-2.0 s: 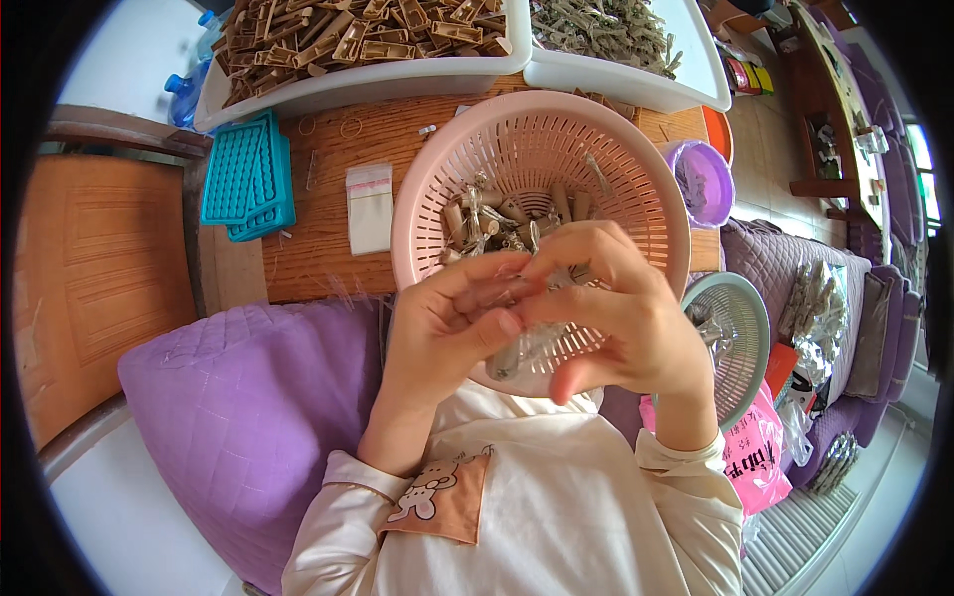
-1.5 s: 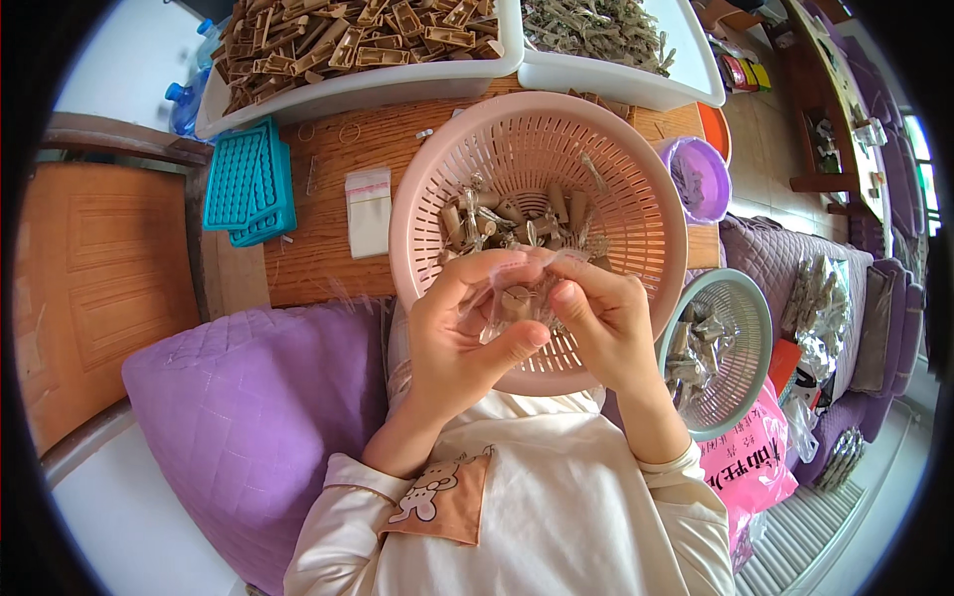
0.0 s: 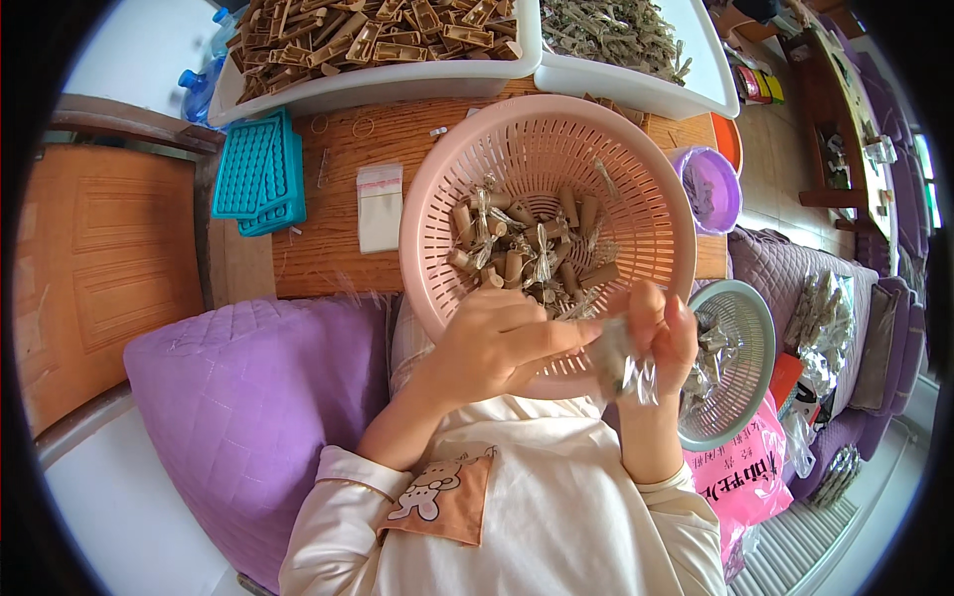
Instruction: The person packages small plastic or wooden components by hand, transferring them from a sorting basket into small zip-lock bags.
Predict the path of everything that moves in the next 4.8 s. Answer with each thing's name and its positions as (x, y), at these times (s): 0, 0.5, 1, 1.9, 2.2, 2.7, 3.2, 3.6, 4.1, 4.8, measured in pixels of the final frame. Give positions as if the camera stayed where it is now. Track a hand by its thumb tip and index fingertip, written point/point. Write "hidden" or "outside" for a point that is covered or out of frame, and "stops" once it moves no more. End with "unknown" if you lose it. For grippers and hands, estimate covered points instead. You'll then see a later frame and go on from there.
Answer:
small clear plastic bag: hidden (380, 208) (381, 207) (484, 293) (600, 313) (538, 253) (534, 240) (549, 262) (548, 295) (538, 301)
tan whistle with cord: (589, 215) (589, 215) (571, 210) (660, 211) (606, 226) (571, 259) (688, 246) (594, 206) (561, 238) (555, 256)
left hand: (564, 348)/(578, 330) (347, 206)/(337, 224) (383, 224)/(356, 239) (478, 321)/(474, 241) (569, 326)/(563, 291) (520, 270)/(509, 252) (534, 282)/(507, 239) (540, 311)/(524, 255) (537, 319)/(531, 261) (558, 326)/(545, 255)
right hand: (676, 298)/(642, 329) (734, 322)/(734, 310) (588, 220)/(587, 211) (683, 222)/(689, 177) (594, 249)/(611, 180) (578, 276)/(558, 242) (683, 264)/(707, 225) (632, 242)/(632, 198) (600, 266)/(595, 234) (563, 277)/(564, 240)

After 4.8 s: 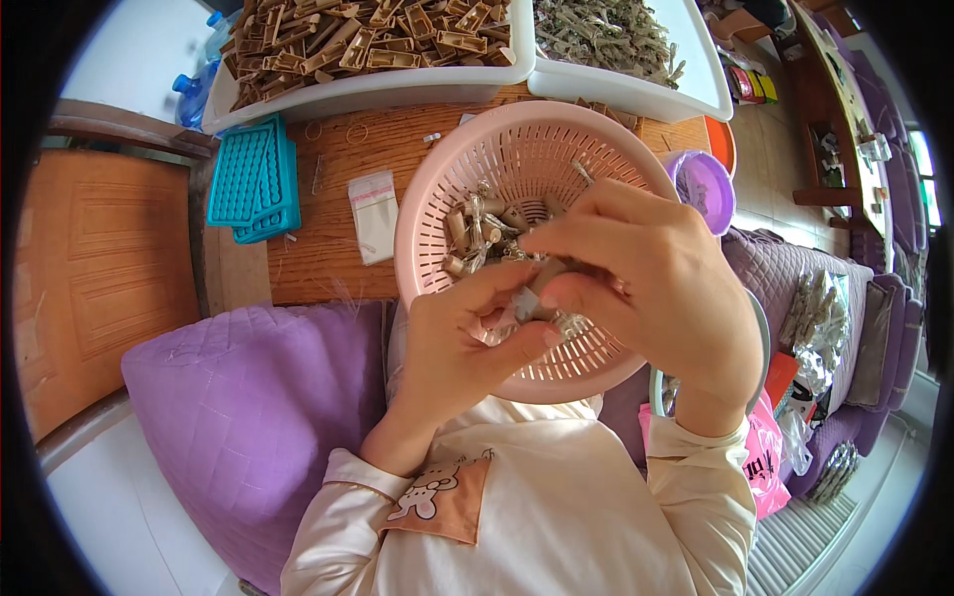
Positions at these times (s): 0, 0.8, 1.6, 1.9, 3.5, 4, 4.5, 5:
small clear plastic bag: (534, 310) (530, 298) (544, 274) (539, 324) (560, 328) (583, 294) (752, 319) (736, 336)
tan whistle with cord: (552, 279) (533, 306) (531, 282) hidden (550, 334) (581, 294) (752, 319) (736, 336)
left hand: (553, 334)/(540, 264) (523, 304)/(514, 240) (452, 267)/(397, 211) (527, 289)/(539, 271) (537, 287)/(520, 278) (570, 324)/(561, 307) (124, 122)/(122, 129) (326, 305)/(306, 287)
right hand: (559, 287)/(560, 251) (561, 331)/(554, 276) (565, 269)/(551, 236) (538, 308)/(539, 291) (588, 294)/(554, 277) (604, 249)/(625, 292) (763, 310)/(770, 300) (763, 323)/(754, 326)

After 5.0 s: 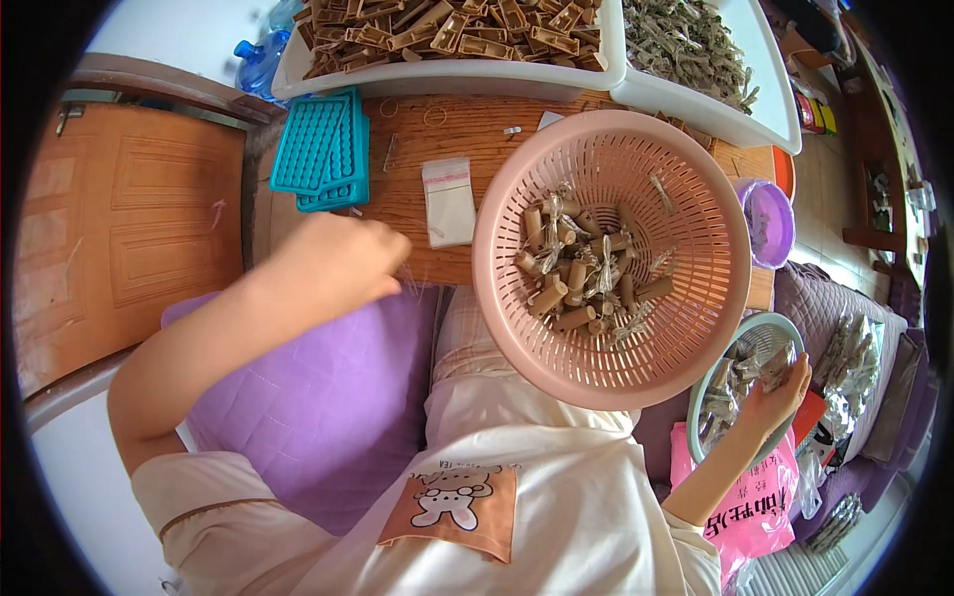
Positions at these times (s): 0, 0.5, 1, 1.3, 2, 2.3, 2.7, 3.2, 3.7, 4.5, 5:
small clear plastic bag: (777, 367) (780, 401) (778, 398) (772, 396) (772, 401) (769, 415) (769, 417) hidden hidden hidden hidden
tan whistle with cord: (777, 367) (780, 401) (778, 398) (772, 396) (772, 401) (769, 415) (769, 417) hidden hidden hidden hidden
small clear plastic bag: (449, 201) (449, 201) (449, 201) (449, 201) (449, 201) (449, 201) (449, 201) (440, 209) (387, 255) (653, 375) (632, 327)
tan whistle with cord: hidden hidden hidden hidden hidden hidden hidden hidden (558, 267) (726, 227) (638, 255)
left hand: (390, 286)/(372, 266) (442, 324)/(455, 320) (241, 263)/(253, 258) (254, 206)/(254, 214) (374, 276)/(413, 248) (291, 271)/(314, 259) (289, 268)/(288, 262) (440, 212)/(402, 240) (383, 251)/(379, 239) (616, 373)/(621, 361) (587, 308)/(598, 296)
right hand: (803, 358)/(795, 359) (806, 401)/(801, 397) (806, 395)/(796, 402) (806, 391)/(794, 400) (799, 400)/(787, 408) (797, 414)/(786, 419) (797, 417)/(787, 420) (758, 350)/(773, 315) (577, 279)/(575, 262) (756, 229)/(696, 193) (645, 271)/(639, 229)

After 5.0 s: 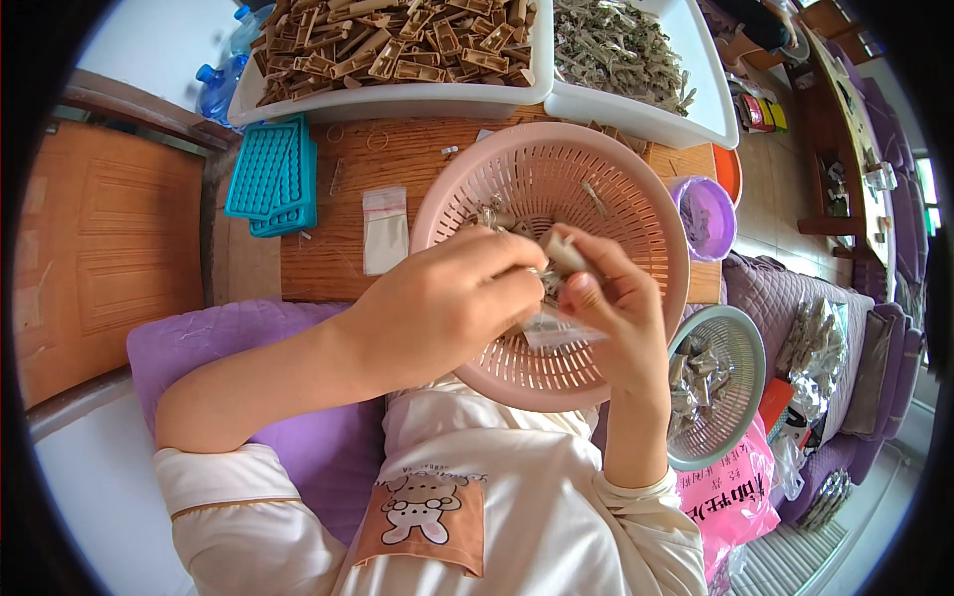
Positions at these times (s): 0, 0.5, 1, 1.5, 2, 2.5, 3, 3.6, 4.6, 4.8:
small clear plastic bag: (558, 322) (550, 273) (537, 297) (534, 287) (543, 262) (524, 235) (523, 291) (541, 273) (710, 322) hidden
tan whistle with cord: (565, 256) (642, 270) (578, 287) (539, 281) (538, 269) (522, 236) (518, 298) (540, 285) (710, 323) hidden
left hand: (514, 308)/(522, 296) (515, 315)/(520, 269) (525, 327)/(540, 269) (538, 309)/(550, 239) (539, 282)/(558, 205) (524, 253)/(524, 157) (511, 232)/(546, 199) (407, 103)/(432, 100) (447, 60)/(425, 53) (420, 68)/(397, 71)
right hand: (572, 270)/(566, 232) (628, 295)/(662, 266) (582, 300)/(586, 263) (547, 310)/(559, 261) (573, 261)/(547, 208) (563, 250)/(531, 187) (548, 237)/(539, 195) (599, 254)/(573, 233) (719, 326)/(717, 337) (710, 381)/(709, 378)

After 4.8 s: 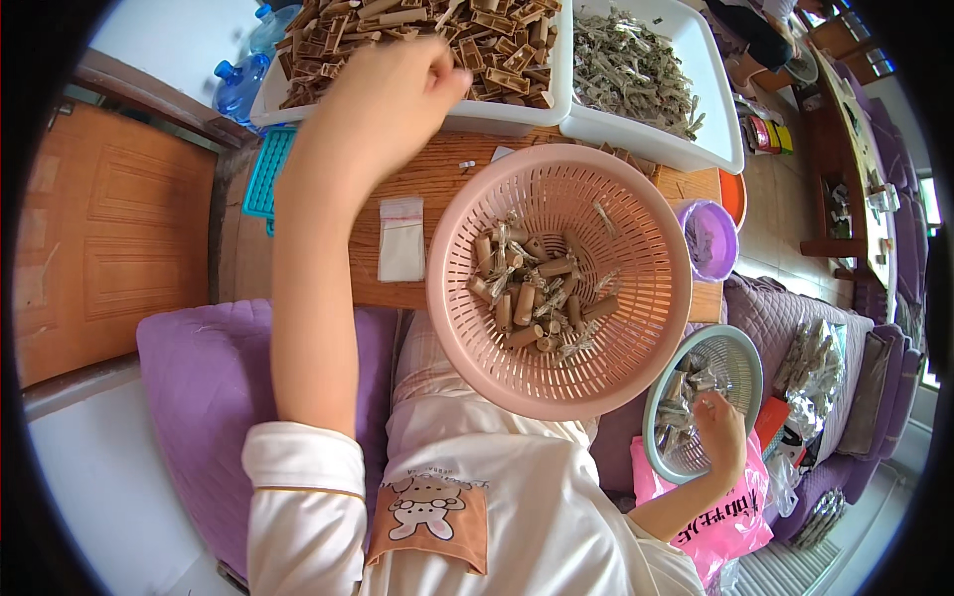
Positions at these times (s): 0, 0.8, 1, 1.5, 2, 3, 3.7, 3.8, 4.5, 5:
small clear plastic bag: (401, 238) (404, 239) (409, 245) (371, 269) (545, 302) (482, 366) (518, 308) (513, 295) (537, 315) (539, 336)
tan whistle with cord: (574, 243) (571, 235) (570, 233) (583, 211) (563, 248) (572, 307) (531, 300) (556, 282) (564, 302) (557, 318)
left hand: (454, 85)/(431, 85) (399, 255)/(380, 263) (400, 262)/(386, 260) (370, 269)/(366, 262) (527, 325)/(547, 298) (493, 360)/(489, 343) (501, 320)/(498, 306) (495, 310)/(492, 294) (521, 345)/(513, 304) (545, 361)/(539, 310)
right hand: (708, 398)/(708, 395) (572, 248)/(583, 246) (583, 237)/(587, 228) (616, 230)/(592, 213) (614, 264)/(612, 262) (560, 341)/(570, 295) (543, 324)/(534, 291) (561, 308)/(559, 276) (588, 325)/(597, 300) (556, 345)/(560, 314)

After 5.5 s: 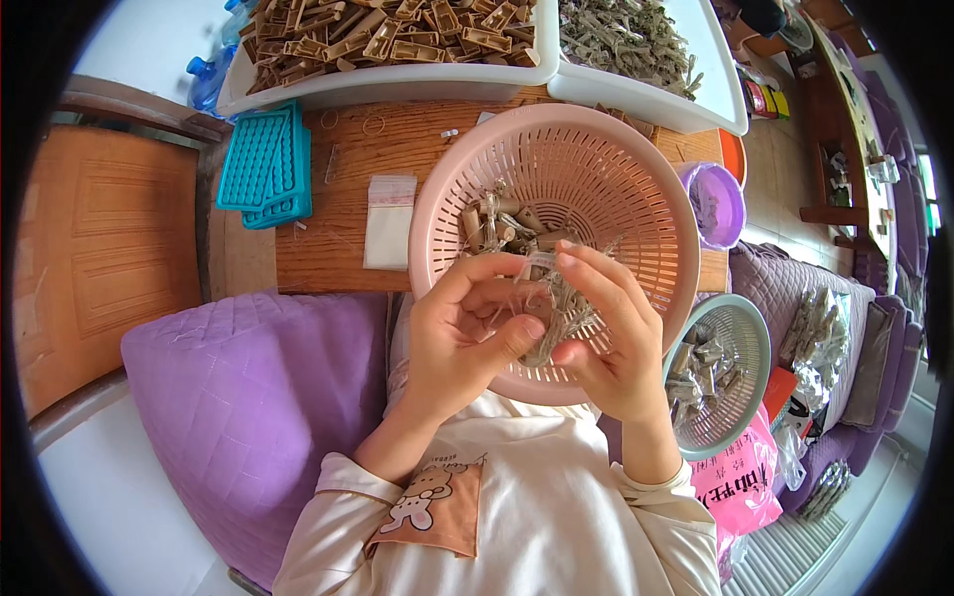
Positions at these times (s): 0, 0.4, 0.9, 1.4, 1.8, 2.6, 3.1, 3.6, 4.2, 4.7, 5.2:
small clear plastic bag: (549, 310) (553, 320) (543, 314) (554, 294) (531, 278) (527, 329) (560, 350) (665, 332) hidden hidden hidden
tan whistle with cord: (546, 316) (551, 329) (540, 323) (554, 306) (523, 294) (525, 333) (556, 357) (661, 336) hidden hidden hidden
small clear plastic bag: (389, 222) (389, 222) (389, 222) (389, 222) (389, 222) (389, 222) (389, 222) (389, 222) (390, 220) (383, 261) (361, 249)
tan whistle with cord: (555, 238) (555, 238) (555, 238) (555, 238) (555, 238) (555, 238) (555, 238) (555, 238) (555, 238) (554, 244) (578, 175)
left hand: (537, 325)/(519, 259) (542, 333)/(529, 267) (536, 310)/(525, 265) (570, 330)/(551, 282) (562, 318)/(551, 278) (488, 258)/(496, 251) (529, 305)/(535, 308) (503, 298)/(501, 290) (389, 237)/(364, 252) (373, 267)/(361, 258) (349, 248)/(344, 244)
right hand: (549, 361)/(568, 262) (550, 350)/(557, 308) (577, 312)/(558, 261) (590, 274)/(572, 276) (568, 279)/(551, 269) (547, 327)/(536, 304) (601, 322)/(574, 303) (704, 316)/(696, 333) (631, 279)/(619, 261) (567, 240)/(561, 232) (611, 218)/(600, 190)

